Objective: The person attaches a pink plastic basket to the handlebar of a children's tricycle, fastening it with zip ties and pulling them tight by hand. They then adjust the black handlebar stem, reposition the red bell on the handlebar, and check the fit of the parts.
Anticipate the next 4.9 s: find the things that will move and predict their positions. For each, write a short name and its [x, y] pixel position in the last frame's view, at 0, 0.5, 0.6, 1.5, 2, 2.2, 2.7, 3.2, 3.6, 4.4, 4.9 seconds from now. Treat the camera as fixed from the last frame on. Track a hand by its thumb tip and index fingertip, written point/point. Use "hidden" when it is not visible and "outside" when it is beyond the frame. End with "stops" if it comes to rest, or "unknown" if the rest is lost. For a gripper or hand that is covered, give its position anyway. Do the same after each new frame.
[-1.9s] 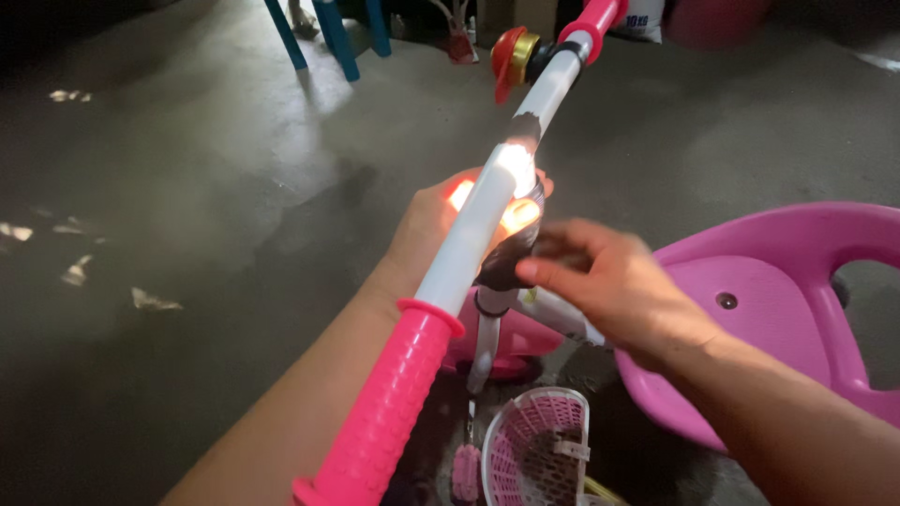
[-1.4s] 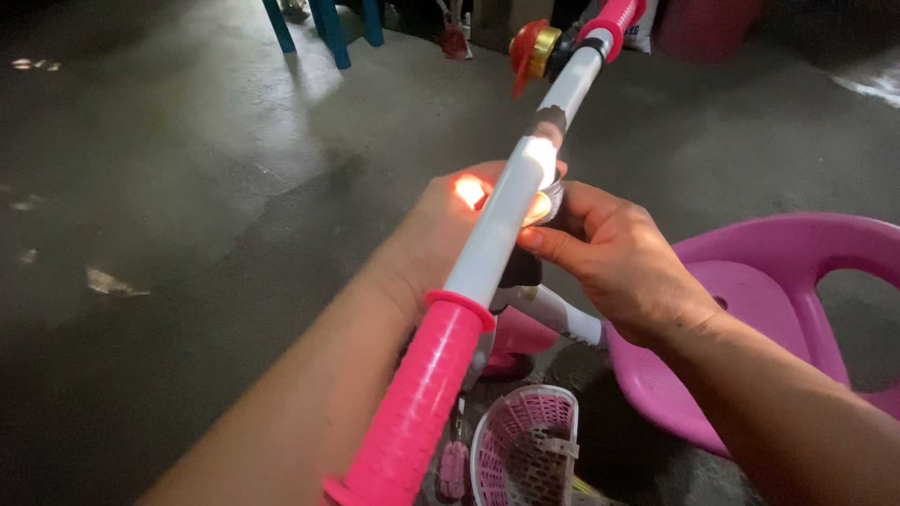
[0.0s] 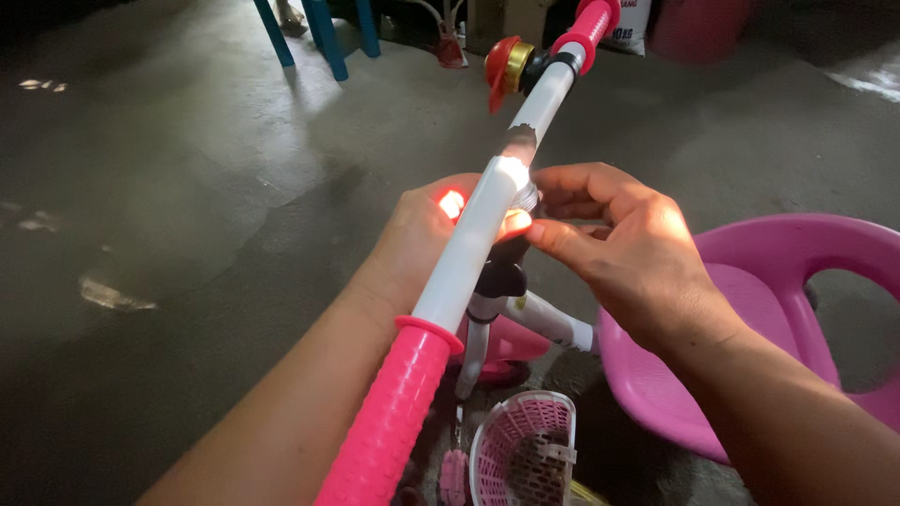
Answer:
left hand: [521, 214]/[525, 204] [513, 227]/[522, 221] [511, 223]/[501, 206] [521, 211]/[502, 205] [509, 220]/[511, 201] [526, 247]/[499, 222] [542, 254]/[495, 242] [523, 239]/[497, 211] [529, 238]/[497, 207] [526, 232]/[510, 211] [534, 243]/[519, 221]
right hand: [531, 229]/[534, 192] [509, 233]/[505, 192] [516, 229]/[518, 191] [504, 225]/[540, 208] [498, 263]/[503, 244] [498, 258]/[506, 228] [509, 251]/[512, 235] [506, 255]/[510, 232] [511, 255]/[522, 237] [508, 253]/[511, 225] [502, 252]/[507, 236]

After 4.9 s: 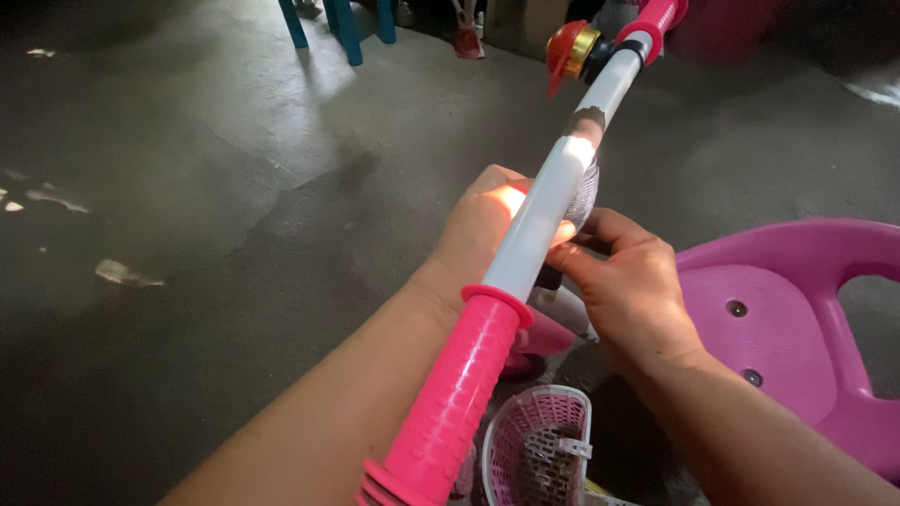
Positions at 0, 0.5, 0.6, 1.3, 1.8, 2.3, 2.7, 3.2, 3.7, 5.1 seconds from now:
pink and white children's tricycle: [537, 295] [529, 296] [530, 296] [525, 287] [516, 281] [544, 283] [534, 286] [520, 296] [522, 303] [548, 288]
black ribbed stem sleeve: [584, 194] [573, 193] [574, 190] [579, 176] [585, 166] [619, 177] [594, 179] [591, 185] [580, 196] [604, 171]
pink and white plastic basket: [537, 448] [537, 448] [537, 448] [537, 448] [537, 448] [537, 448] [537, 448] [537, 448] [480, 457] outside
left hand: [575, 230]/[560, 207] [605, 238]/[541, 198] [600, 230]/[541, 202] [572, 220]/[542, 191] [588, 189]/[555, 176] [611, 208]/[602, 191] [598, 223]/[561, 208] [587, 226]/[560, 215] [597, 222]/[574, 181] [601, 212]/[600, 183]
right hand: [541, 237]/[544, 222] [556, 241]/[565, 232] [553, 238]/[563, 229] [556, 238]/[564, 223] [563, 217]/[576, 198] [594, 229]/[603, 205] [577, 233]/[583, 215] [517, 437]/[549, 416] [536, 467]/[542, 483] [759, 155]/[797, 115]

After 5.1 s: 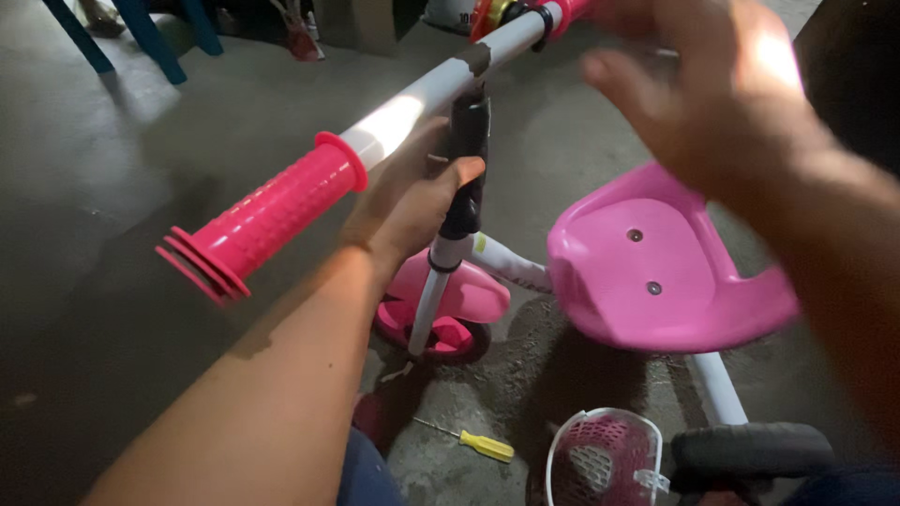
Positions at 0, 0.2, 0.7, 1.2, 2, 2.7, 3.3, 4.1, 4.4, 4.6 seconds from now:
pink and white children's tricycle: [450, 250] [446, 247] [435, 239] [439, 243] stops
black ribbed stem sleeve: [470, 132] [467, 130] [470, 119] [466, 124] [476, 131] [473, 132] [473, 134] [471, 145] [472, 150] [476, 153]
left hand: [476, 168]/[470, 146] [480, 160]/[479, 121] [469, 153]/[469, 131] [468, 155]/[455, 120] [457, 191]/[447, 170] [455, 201]/[451, 180] [457, 193]/[456, 173] [467, 190]/[460, 179] [469, 195]/[459, 184] [478, 196]/[461, 178]
right hand: [574, 83]/[592, 49] [479, 108]/[471, 26] [452, 70]/[480, 56] [491, 194]/[498, 171] [475, 181]/[478, 165] [473, 164]/[476, 150] [471, 123]/[484, 116] [463, 152]/[479, 137] [463, 158]/[480, 143] [466, 161]/[487, 145]

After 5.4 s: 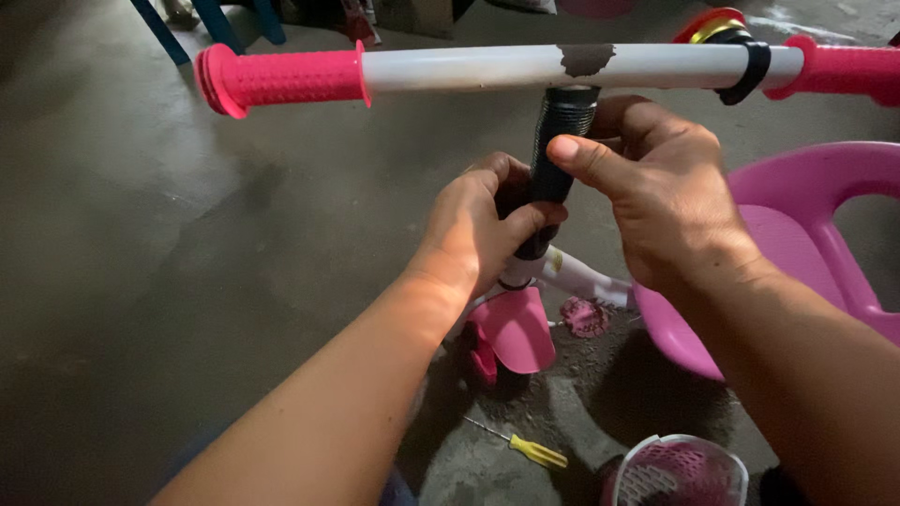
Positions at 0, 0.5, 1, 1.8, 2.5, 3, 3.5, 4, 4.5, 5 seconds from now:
left hand: [560, 213]/[542, 188] [565, 223]/[543, 184] [571, 157]/[541, 132] [567, 156]/[544, 135] [569, 159]/[549, 140] [568, 153]/[549, 141] [567, 160]/[547, 151] [570, 159]/[552, 151] [569, 157]/[551, 150] [579, 157]/[560, 147]
right hand: [562, 147]/[567, 125] [574, 137]/[581, 118] [547, 214]/[549, 171] [521, 243]/[556, 208] [503, 240]/[554, 190] [547, 242]/[546, 201] [565, 232]/[558, 198] [531, 238]/[571, 201] [556, 224]/[544, 193] [563, 223]/[554, 181]

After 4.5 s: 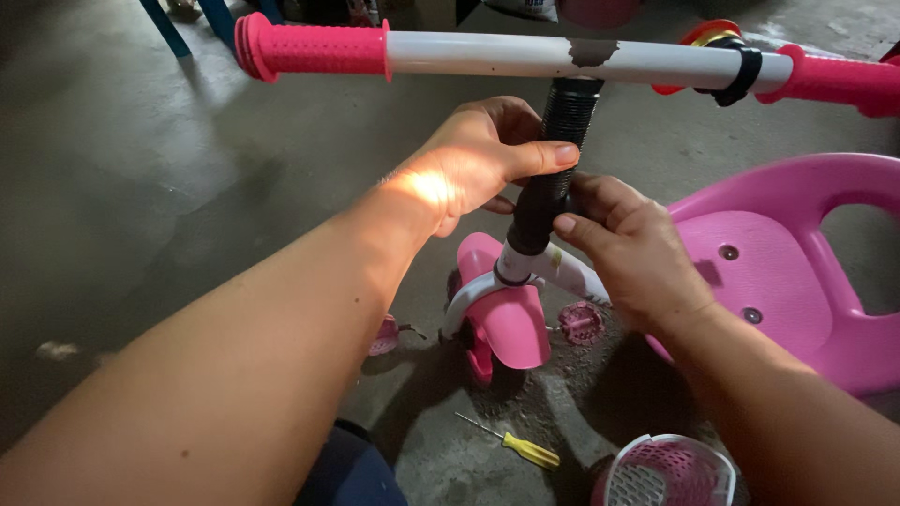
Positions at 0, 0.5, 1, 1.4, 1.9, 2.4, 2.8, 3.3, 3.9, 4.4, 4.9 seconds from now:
right hand: [558, 221]/[547, 190] [565, 220]/[557, 179] [534, 243]/[554, 206] [539, 254]/[556, 207] [512, 261]/[570, 196] [529, 250]/[552, 200] [527, 254]/[540, 193] [522, 243]/[544, 191] [499, 230]/[544, 192] [699, 137]/[680, 136] [729, 21]/[745, 60]

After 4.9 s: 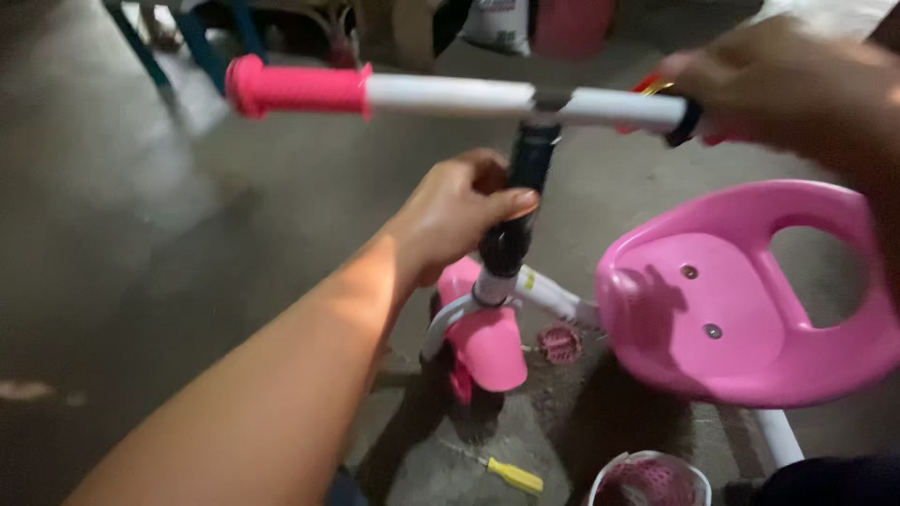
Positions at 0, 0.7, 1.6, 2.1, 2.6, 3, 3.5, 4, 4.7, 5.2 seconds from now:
red and gold bell: [652, 90] [652, 90] [652, 90] [666, 91] [695, 67] [714, 66] [721, 75] [730, 91] [722, 83] [708, 110]
right hand: [669, 72]/[688, 103] [642, 98]/[633, 122] outside/[668, 60] [629, 71]/[645, 115] [662, 33]/[660, 65] outside/[696, 22] [750, 23]/[713, 34] [762, 40]/[733, 35] [716, 127]/[787, 64] [733, 140]/[696, 69]

